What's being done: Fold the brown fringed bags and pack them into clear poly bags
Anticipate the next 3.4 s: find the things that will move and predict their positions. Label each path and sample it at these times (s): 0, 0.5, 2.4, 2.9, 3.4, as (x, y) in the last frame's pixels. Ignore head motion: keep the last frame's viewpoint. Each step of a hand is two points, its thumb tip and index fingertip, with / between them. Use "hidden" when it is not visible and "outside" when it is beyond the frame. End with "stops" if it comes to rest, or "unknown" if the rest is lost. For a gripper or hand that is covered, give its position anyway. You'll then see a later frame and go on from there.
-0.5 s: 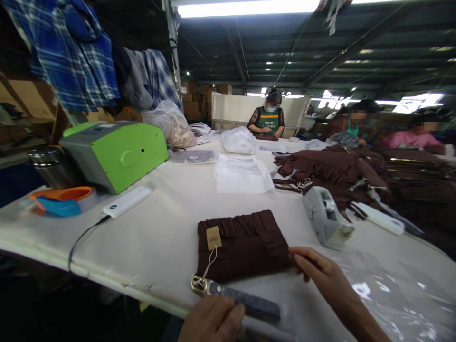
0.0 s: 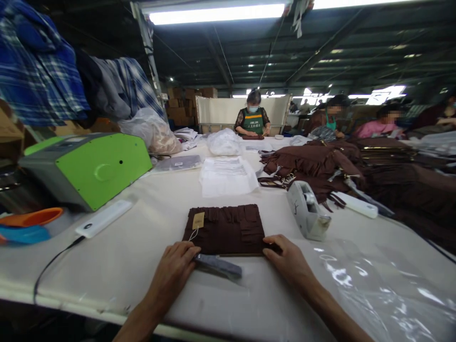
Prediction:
brown ruched pouch with tag and strap: (225, 231) (228, 230) (222, 220) stops
left hand: (190, 259)/(200, 252) (186, 257)/(196, 254) (287, 276)/(285, 249) unknown
right hand: (269, 250)/(264, 242) (223, 286)/(220, 281) unknown

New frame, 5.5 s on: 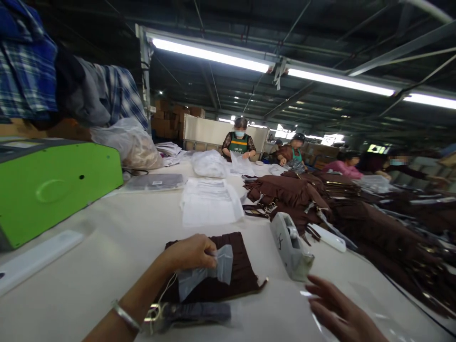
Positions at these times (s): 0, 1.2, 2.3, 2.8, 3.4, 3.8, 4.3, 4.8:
small bluish translucent packet: (207, 270) (211, 256) hidden hidden hidden hidden hidden (209, 258)
left hand: (210, 265)/(209, 265) (195, 241)/(196, 242) (202, 211)/(203, 213) (203, 209)/(204, 210) (205, 206)/(206, 208) (205, 203)/(206, 205) (206, 207)/(204, 206) (172, 206)/(172, 211)

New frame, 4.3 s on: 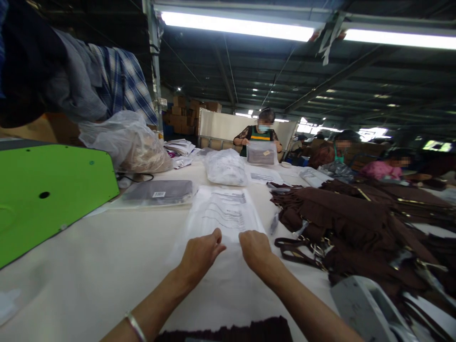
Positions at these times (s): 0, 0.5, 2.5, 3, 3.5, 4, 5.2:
brown ruched pouch with tag and strap: (232, 333) (232, 333) hidden hidden hidden outside outside
small bluish translucent packet: hidden outside hidden hidden hidden outside (223, 341)
clear printed poly bag: (221, 230) (220, 248) hidden hidden outside outside hidden
left hand: (222, 248)/(219, 243) (168, 246)/(167, 254) unknown
right hand: (249, 243)/(244, 245) (276, 258)/(277, 259) unknown

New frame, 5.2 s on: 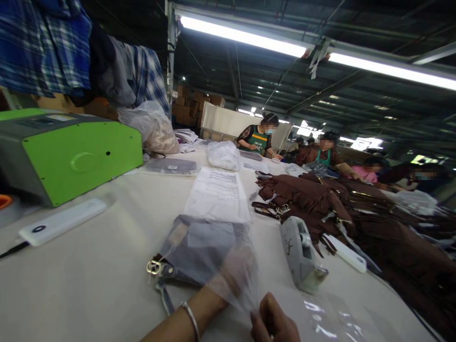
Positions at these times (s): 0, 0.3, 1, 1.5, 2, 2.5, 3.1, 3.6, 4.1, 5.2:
brown ruched pouch with tag and strap: (207, 252) (204, 256) (196, 267) (195, 260) (203, 252) (209, 245) (206, 251) (207, 259) stops
small bluish translucent packet: (212, 236) (211, 238) (206, 245) (203, 244) (208, 238) (212, 232) (204, 239) (203, 248) stops
clear printed poly bag: hidden hidden (205, 272) (214, 260) (220, 256) (213, 255) (205, 264) (198, 283) (199, 280) (201, 272)

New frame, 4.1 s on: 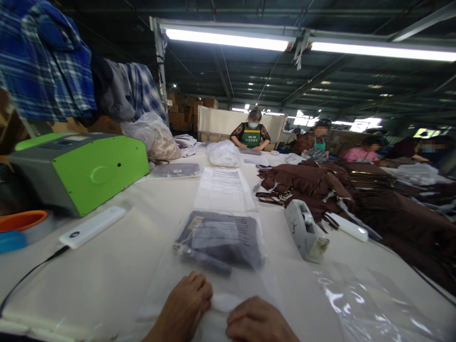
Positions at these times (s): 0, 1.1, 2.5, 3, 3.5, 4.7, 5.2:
clear printed poly bag: (216, 266) (217, 260) (217, 257) (220, 257) (220, 247) hidden hidden
left hand: (204, 303)/(209, 305) (218, 290)/(233, 278) (233, 292)/(237, 297) (210, 286)/(213, 284) (167, 243)/(168, 255) unknown
right hand: outside/(225, 337) (296, 305)/(275, 285) (288, 298)/(267, 276) (273, 274)/(267, 276) (267, 248)/(265, 261) (325, 226)/(323, 234) (324, 226)/(324, 233)

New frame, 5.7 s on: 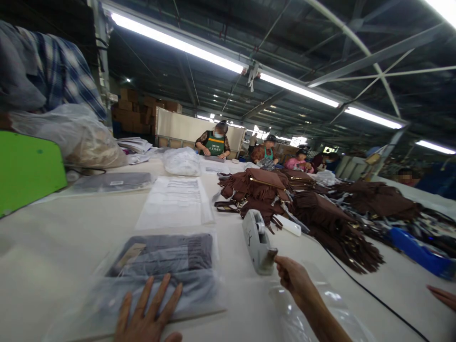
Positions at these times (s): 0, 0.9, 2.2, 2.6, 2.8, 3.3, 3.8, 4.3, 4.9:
clear printed poly bag: hidden (158, 284) (163, 276) (163, 275) (164, 275) (165, 276) (157, 295) (160, 291) (165, 275)
right hand: (276, 253)/(279, 264) (192, 283)/(193, 275) (265, 232)/(270, 240) (271, 234)/(274, 239) (276, 248)/(280, 256) (241, 279)/(240, 284) (118, 299)/(116, 290) (121, 281)/(111, 263) (101, 294)/(112, 258)

